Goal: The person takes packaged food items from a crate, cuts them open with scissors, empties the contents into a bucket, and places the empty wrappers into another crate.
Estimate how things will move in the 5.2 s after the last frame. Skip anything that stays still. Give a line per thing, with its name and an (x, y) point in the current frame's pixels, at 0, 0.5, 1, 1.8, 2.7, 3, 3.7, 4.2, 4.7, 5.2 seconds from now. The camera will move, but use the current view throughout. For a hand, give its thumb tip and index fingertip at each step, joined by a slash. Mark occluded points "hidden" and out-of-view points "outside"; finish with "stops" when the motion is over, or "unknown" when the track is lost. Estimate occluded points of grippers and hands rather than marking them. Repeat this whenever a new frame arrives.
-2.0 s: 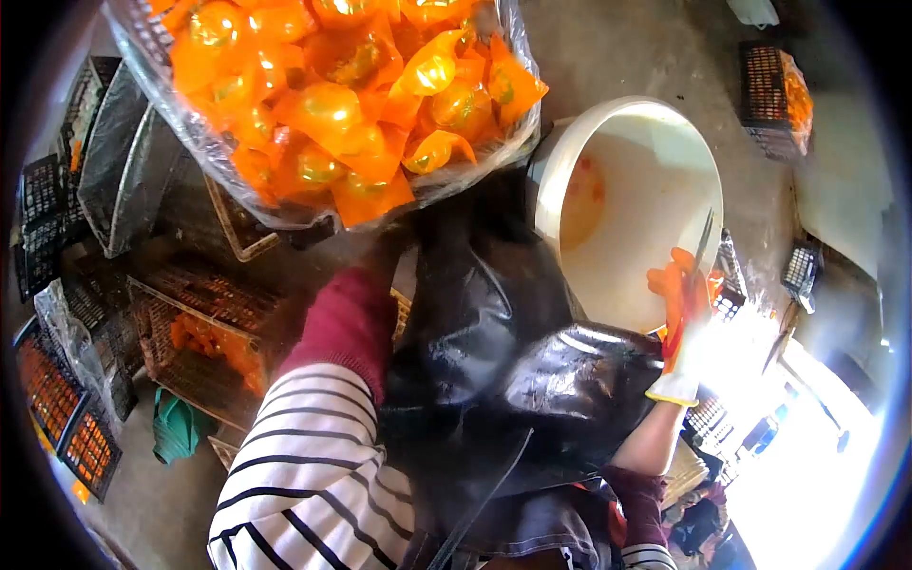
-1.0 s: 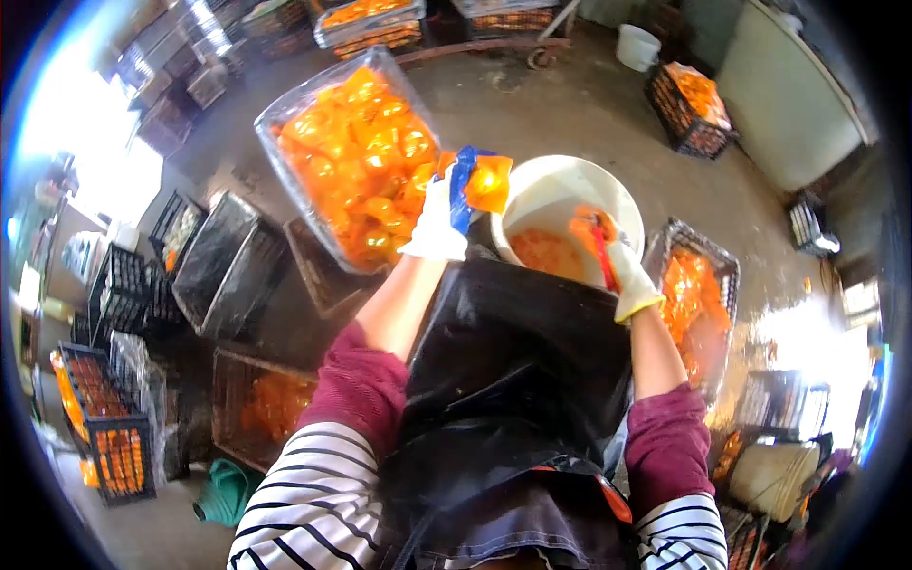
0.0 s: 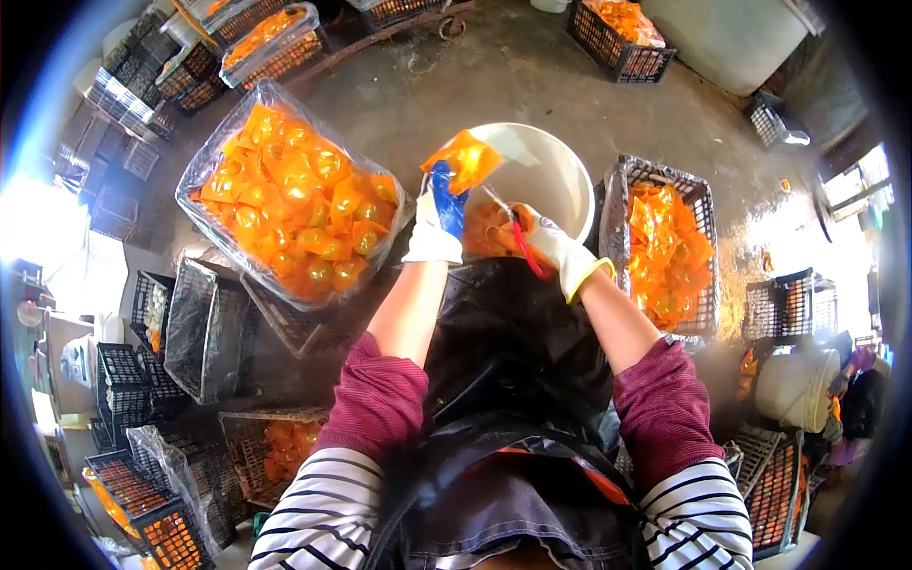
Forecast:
red-handled scissors: (514, 224) (522, 215) (523, 213) (526, 215) (526, 216) (521, 220) (524, 222) (518, 226) (537, 241) (534, 212)
orange food packet: (463, 161) (491, 162) (494, 166) (505, 171) (506, 169) (499, 174) (499, 175) (454, 161) (566, 126) hidden
left hand: (439, 163)/(447, 155) (475, 173)/(474, 161) (484, 178)/(482, 167) (494, 178)/(491, 166) (501, 192)/(480, 165) (494, 185)/(485, 172) (484, 183)/(480, 177) (448, 169)/(452, 168) (580, 165)/(545, 157) (378, 190)/(366, 183)
right hand: (500, 232)/(504, 214) (505, 216)/(505, 210) (511, 211)/(509, 211) (510, 214)/(506, 213) (514, 213)/(514, 211) (518, 221)/(518, 218) (512, 222)/(513, 216) (510, 231)/(516, 219) (518, 211)/(511, 198) (529, 217)/(531, 220)

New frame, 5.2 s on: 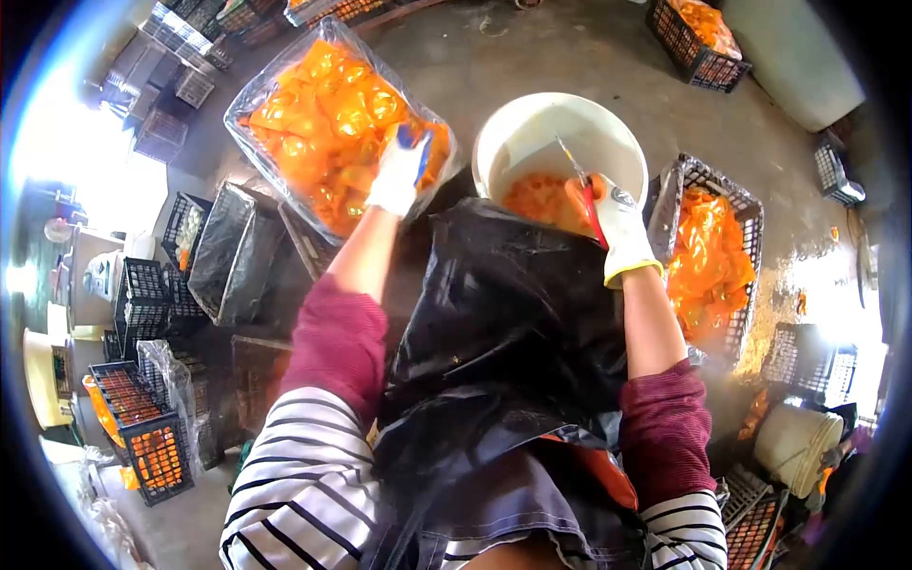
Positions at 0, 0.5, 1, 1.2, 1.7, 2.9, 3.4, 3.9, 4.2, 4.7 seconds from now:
red-handled scissors: (586, 187) (559, 195) (557, 196) (569, 188) (581, 195) (573, 187) (574, 192) (577, 191) (577, 190) (660, 188)
orange food packet: hidden hidden (405, 153) (365, 151) (513, 143) (561, 140) (560, 152) (566, 147) (561, 150) (717, 174)
left hand: (431, 136)/(420, 128) (426, 182)/(413, 167) (416, 161)/(408, 155) (358, 133)/(367, 128) (506, 123)/(520, 123) (542, 162)/(546, 154) (528, 148)/(535, 132) (550, 143)/(549, 131) (549, 145)/(552, 137) (457, 120)/(447, 102)
right hand: (580, 191)/(581, 195) (554, 201)/(566, 201) (557, 203)/(567, 207) (563, 192)/(566, 192) (562, 203)/(570, 191) (561, 191)/(565, 189) (568, 194)/(568, 183) (568, 191)/(564, 184) (567, 195)/(569, 186) (677, 174)/(663, 164)

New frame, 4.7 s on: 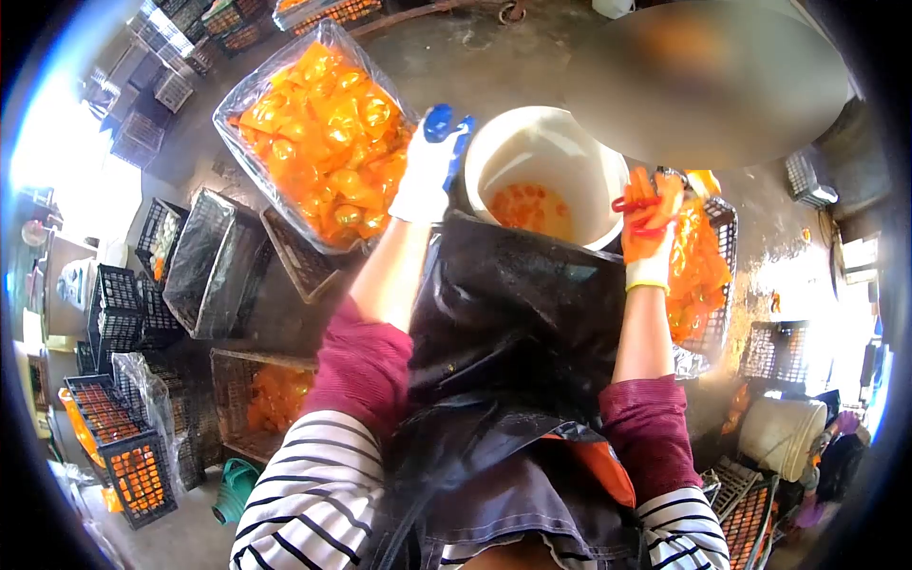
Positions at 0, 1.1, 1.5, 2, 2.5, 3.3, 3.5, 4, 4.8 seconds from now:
red-handled scissors: (648, 197) (599, 200) (564, 197) (574, 190) (565, 194) (573, 193) (564, 196) (564, 198) (602, 185)
orange food packet: hidden (499, 145) (529, 151) (542, 150) (534, 153) (542, 144) (535, 144) (540, 149) (591, 128)
left hand: (459, 128)/(449, 111) (500, 133)/(502, 131) (522, 133)/(520, 132) (530, 167)/(531, 149) (516, 158)/(518, 148) (524, 140)/(525, 129) (537, 139)/(538, 132) (535, 155)/(532, 144) (543, 170)/(540, 165)
right hand: (664, 184)/(650, 174) (590, 190)/(583, 181) (552, 204)/(560, 189) (559, 192)/(563, 190) (555, 201)/(560, 204) (557, 196)/(553, 197) (555, 199)/(549, 195) (555, 206)/(558, 198) (591, 179)/(584, 175)

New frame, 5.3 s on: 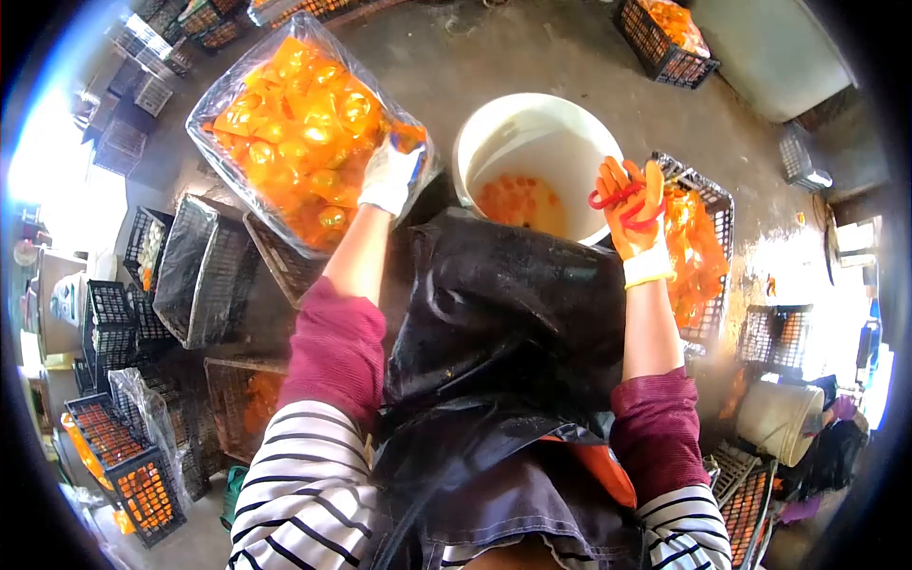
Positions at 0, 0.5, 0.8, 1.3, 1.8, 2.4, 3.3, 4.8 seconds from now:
red-handled scissors: (637, 194) (621, 185) (609, 181) (587, 176) (572, 175) (572, 183) (564, 180) (560, 183)
orange food packet: hidden (404, 145) (407, 141) (408, 138) (391, 149) (494, 122) (530, 125) (532, 150)
left hand: (426, 145)/(398, 134) (415, 169)/(398, 155) (424, 153)/(409, 148) (425, 142)/(412, 143) (392, 148)/(392, 138) (486, 109)/(493, 108) (533, 138)/(530, 120) (512, 152)/(504, 150)
right hand: (656, 171)/(626, 162) (613, 163)/(591, 164) (599, 164)/(581, 165) (576, 161)/(563, 165) (560, 161)/(547, 166) (561, 186)/(558, 174) (549, 181)/(549, 178) (558, 188)/(560, 180)

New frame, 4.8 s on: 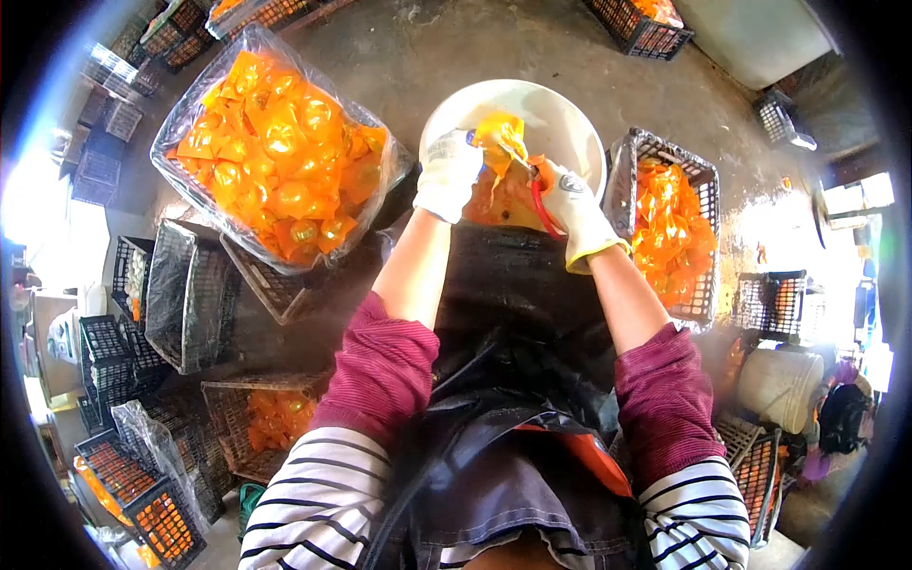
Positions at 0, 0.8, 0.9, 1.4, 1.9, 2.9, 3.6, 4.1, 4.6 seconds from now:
red-handled scissors: (533, 172) (534, 176) (535, 176) (574, 163) (610, 174) (576, 189) (543, 171) (530, 176) (530, 181)
orange food packet: (500, 141) (503, 128) (504, 130) (560, 98) hidden hidden hidden hidden hidden
orange food packet: hidden hidden hidden hidden hidden (443, 126) (495, 110) (491, 129) (507, 148)
left hand: (478, 146)/(471, 144) (497, 126)/(497, 124) (496, 123)/(496, 121) (466, 122)/(470, 114) (310, 225)/(299, 179) (446, 106)/(459, 108) (493, 121)/(495, 112) (487, 142)/(486, 140) (491, 178)/(491, 162)
right hand: (531, 179)/(533, 169) (537, 172)/(518, 164) (537, 173)/(518, 164) (562, 152)/(552, 147) (627, 149)/(596, 140) (568, 162)/(551, 156) (527, 176)/(527, 177) (516, 183)/(526, 181) (521, 182)/(520, 176)

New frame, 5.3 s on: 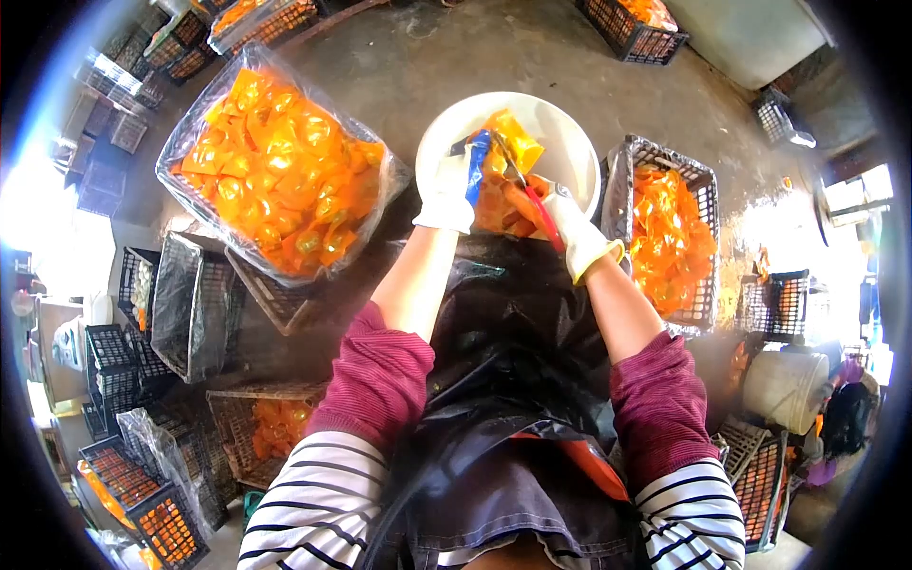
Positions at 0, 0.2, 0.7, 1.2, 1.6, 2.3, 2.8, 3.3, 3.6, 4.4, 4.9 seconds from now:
red-handled scissors: (526, 187) (528, 188) (533, 182) (572, 176) (598, 183) (593, 182) (569, 184) (517, 206) (516, 200) (521, 184) (526, 185)
orange food packet: (509, 144) (506, 145) (506, 144) (576, 113) hidden hidden hidden hidden hidden hidden hidden
orange food packet: hidden hidden hidden hidden hidden (319, 166) (396, 147) (474, 142) (471, 139) (487, 134) (504, 144)
left hand: (484, 139)/(483, 139) (489, 145)/(481, 141) (500, 163)/(498, 151) (471, 148)/(465, 127) (352, 211)/(323, 180) (323, 156)/(320, 149) (402, 138)/(404, 140) (453, 125)/(466, 118) (448, 125)/(461, 116) (490, 144)/(479, 124) (501, 159)/(492, 143)
right hand: (513, 189)/(506, 187) (520, 192)/(514, 187) (533, 184)/(524, 181) (580, 156)/(562, 155) (619, 156)/(587, 151) (587, 159)/(563, 160) (558, 168)/(543, 164) (500, 215)/(501, 198) (500, 208)/(500, 191) (509, 194)/(507, 185) (514, 193)/(514, 182)

